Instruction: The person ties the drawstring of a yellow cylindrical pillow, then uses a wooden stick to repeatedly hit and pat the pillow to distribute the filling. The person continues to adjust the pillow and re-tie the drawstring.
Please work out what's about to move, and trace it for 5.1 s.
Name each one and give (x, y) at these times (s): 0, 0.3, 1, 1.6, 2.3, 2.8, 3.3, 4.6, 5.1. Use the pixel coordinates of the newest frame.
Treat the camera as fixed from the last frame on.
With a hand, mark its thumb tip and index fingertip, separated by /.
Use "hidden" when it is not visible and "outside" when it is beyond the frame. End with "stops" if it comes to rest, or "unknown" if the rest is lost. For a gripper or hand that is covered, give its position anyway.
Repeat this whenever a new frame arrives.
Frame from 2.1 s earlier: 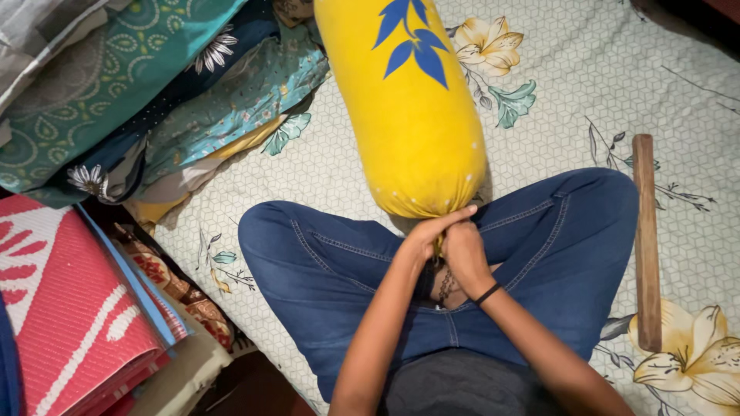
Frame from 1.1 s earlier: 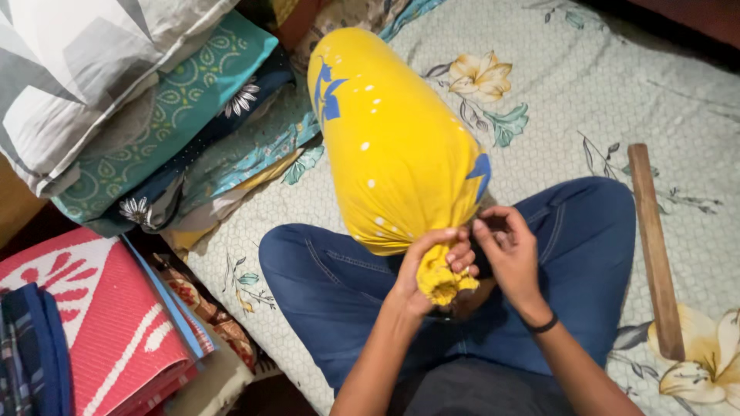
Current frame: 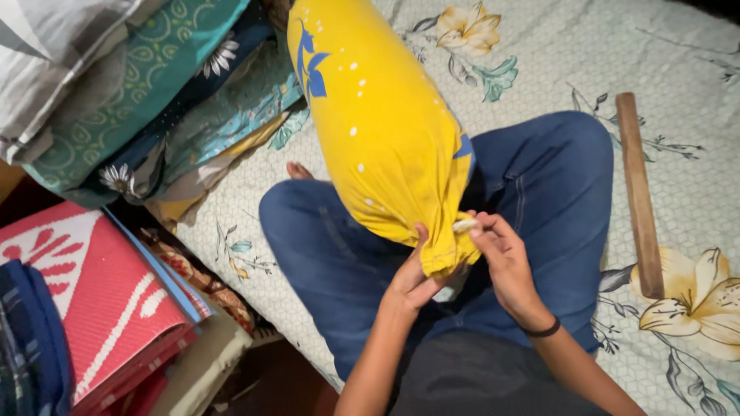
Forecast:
yellow cylindrical drawstring pillow: (382, 121) (385, 119) (388, 126) (389, 129) (393, 131) (391, 122) (397, 120) (401, 126) (383, 133)
left hand: (416, 225)/(464, 221) (436, 246)/(456, 241) (423, 251)/(441, 250) (444, 279)/(450, 267) (414, 314)/(412, 325) (316, 339)/(320, 349) (432, 272)/(413, 259) (464, 293)/(471, 289) (477, 240)/(471, 261)
right hand: (476, 232)/(472, 227) (479, 247)/(475, 243) (478, 251)/(479, 232) (483, 268)/(481, 258) (599, 284)/(601, 281) (640, 214)/(643, 212) (466, 260)/(471, 240) (498, 271)/(490, 283) (494, 296)/(491, 296)

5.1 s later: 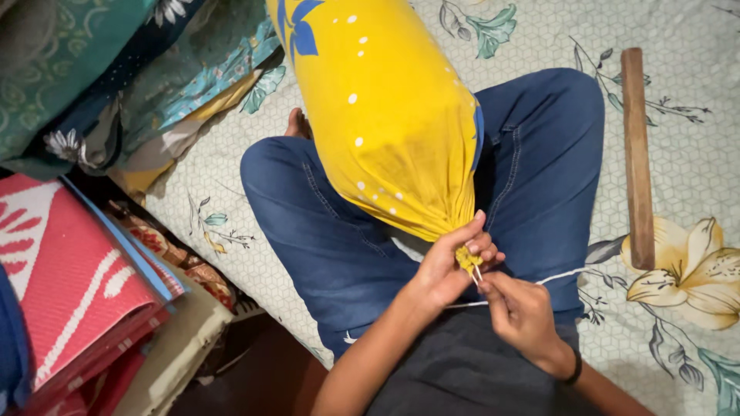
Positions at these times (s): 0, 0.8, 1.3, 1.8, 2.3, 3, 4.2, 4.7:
yellow cylindrical drawstring pillow: (376, 95) (388, 71) (380, 71) (370, 53) (348, 32) (367, 130) (406, 142) (388, 140)
left hand: (473, 220)/(465, 242) (409, 193)/(472, 181) (456, 195)/(458, 197) (442, 177)/(445, 180) (426, 169)/(420, 179) (443, 267)/(445, 275) (469, 288)/(456, 291) (462, 284)/(448, 286)
right hand: (486, 281)/(483, 280) (452, 293)/(441, 280) (419, 285)/(423, 275) (353, 178)/(404, 168) (354, 163)/(375, 167) (335, 175)/(313, 148) (321, 45)/(322, 17) outside/(302, 20)

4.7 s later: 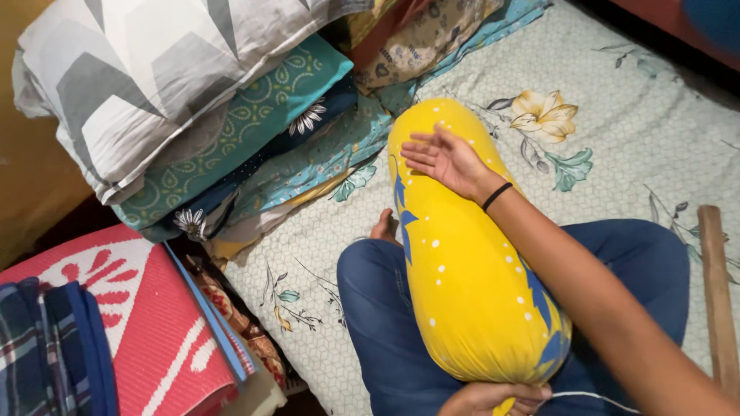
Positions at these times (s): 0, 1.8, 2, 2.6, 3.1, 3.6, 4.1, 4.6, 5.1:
yellow cylindrical drawstring pillow: (474, 240) (484, 234) (483, 215) (470, 196) (456, 198) (463, 187) (449, 210) (482, 184) (469, 196)
left hand: (548, 395)/(532, 395) (512, 349)/(519, 353) (509, 350)/(517, 355) (488, 334)/(488, 330) (528, 327)/(530, 326) (514, 327)/(511, 307) (508, 331)/(512, 327) (532, 326)/(528, 322) (503, 336)/(501, 315)
right hand: (440, 126)/(414, 138) (407, 170)/(408, 140) (460, 121)/(490, 103) (526, 109)/(512, 109) (483, 134)/(500, 162) (457, 213)/(498, 225) (424, 303)/(459, 269) (475, 267)/(534, 277) (447, 271)/(475, 267)

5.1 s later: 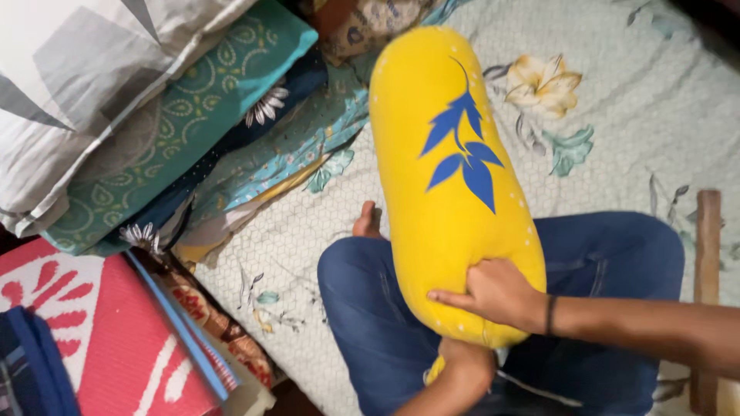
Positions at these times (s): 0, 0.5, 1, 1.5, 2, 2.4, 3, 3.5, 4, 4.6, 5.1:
yellow cylindrical drawstring pillow: (453, 187) (460, 159) (470, 169) (459, 178) (450, 183) (473, 190) (455, 191) (457, 186) (463, 206) (448, 194) (467, 188)
left hand: (489, 326)/(487, 303) (490, 318)/(487, 311) (495, 332)/(494, 329) (494, 331)/(495, 324) (480, 325)/(485, 312) (498, 337)/(506, 317) (487, 324)/(491, 309) (495, 317)/(494, 303) (494, 314)/(488, 302) (466, 324)/(496, 335) (493, 315)/(490, 318)
right hand: (428, 294)/(460, 280) (433, 250)/(503, 270) (418, 244)/(477, 267) (404, 169)/(451, 183) (397, 95)/(436, 118) (416, 111)/(449, 141) (378, 77)/(410, 116) (376, 79)/(407, 26) (383, 101)/(410, 49) (437, 206)/(479, 138) (511, 192)/(491, 184)

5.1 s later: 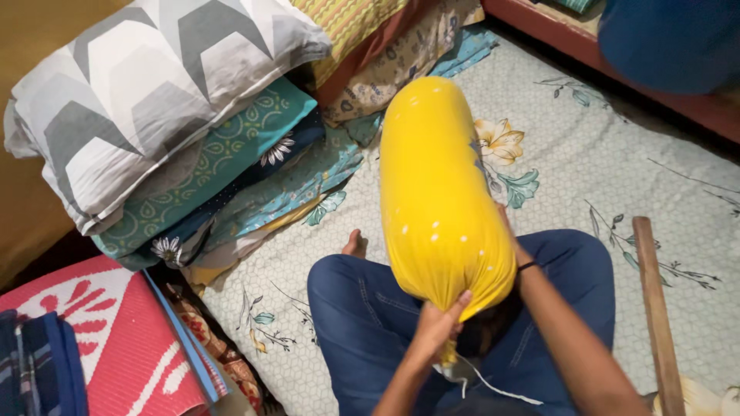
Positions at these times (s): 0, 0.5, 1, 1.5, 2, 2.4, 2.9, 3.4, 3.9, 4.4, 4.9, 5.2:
yellow cylindrical drawstring pillow: (444, 196) (445, 192) (441, 202) (440, 201) (441, 188) (463, 184) (447, 184) (431, 187) (430, 182) (445, 187) (433, 192) (427, 196)
left hand: (469, 294)/(468, 301) (467, 317)/(466, 315) (475, 329)/(470, 331) (476, 326)/(468, 328) (484, 322)/(481, 316) (490, 317)/(487, 310) (475, 303)/(475, 297) (469, 317)/(472, 306) (476, 303)/(471, 291) (478, 317)/(480, 297) (476, 317)/(481, 300) (470, 310)/(475, 288)
right hand: (482, 202)/(468, 200) (462, 177)/(460, 154) (478, 188)/(467, 192) (345, 136)/(363, 102) (367, 165)/(360, 182) (311, 161)/(305, 177) (384, 161)/(395, 181) (405, 255)/(445, 254) (394, 170)/(430, 185) (401, 171)/(426, 184) (372, 141)/(393, 105) (375, 133)/(404, 95)

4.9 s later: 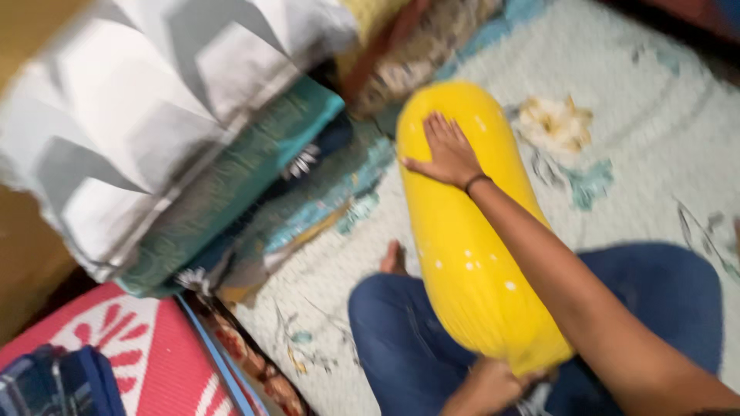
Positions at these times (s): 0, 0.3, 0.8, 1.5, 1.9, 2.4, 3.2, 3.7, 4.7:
yellow cylindrical drawstring pillow: (480, 225) (472, 228) (482, 232) (476, 237) (484, 237) (479, 229) (477, 240) (466, 184) (534, 173)
left hand: (538, 377)/(542, 355) (531, 368)/(535, 340) (547, 382)/(544, 346) (539, 386)/(538, 356) (535, 381)/(539, 357) (531, 371)/(532, 354) (481, 361)/(555, 372) (485, 300)/(481, 321) (450, 288)/(446, 290)
right hand: (405, 164)/(427, 119) (406, 153)/(438, 106) (414, 146)/(438, 113) (442, 119)/(482, 103) (448, 128)/(474, 110) (474, 283)/(526, 228) (533, 253)/(527, 249) (526, 228)/(507, 221) (439, 243)/(446, 237)

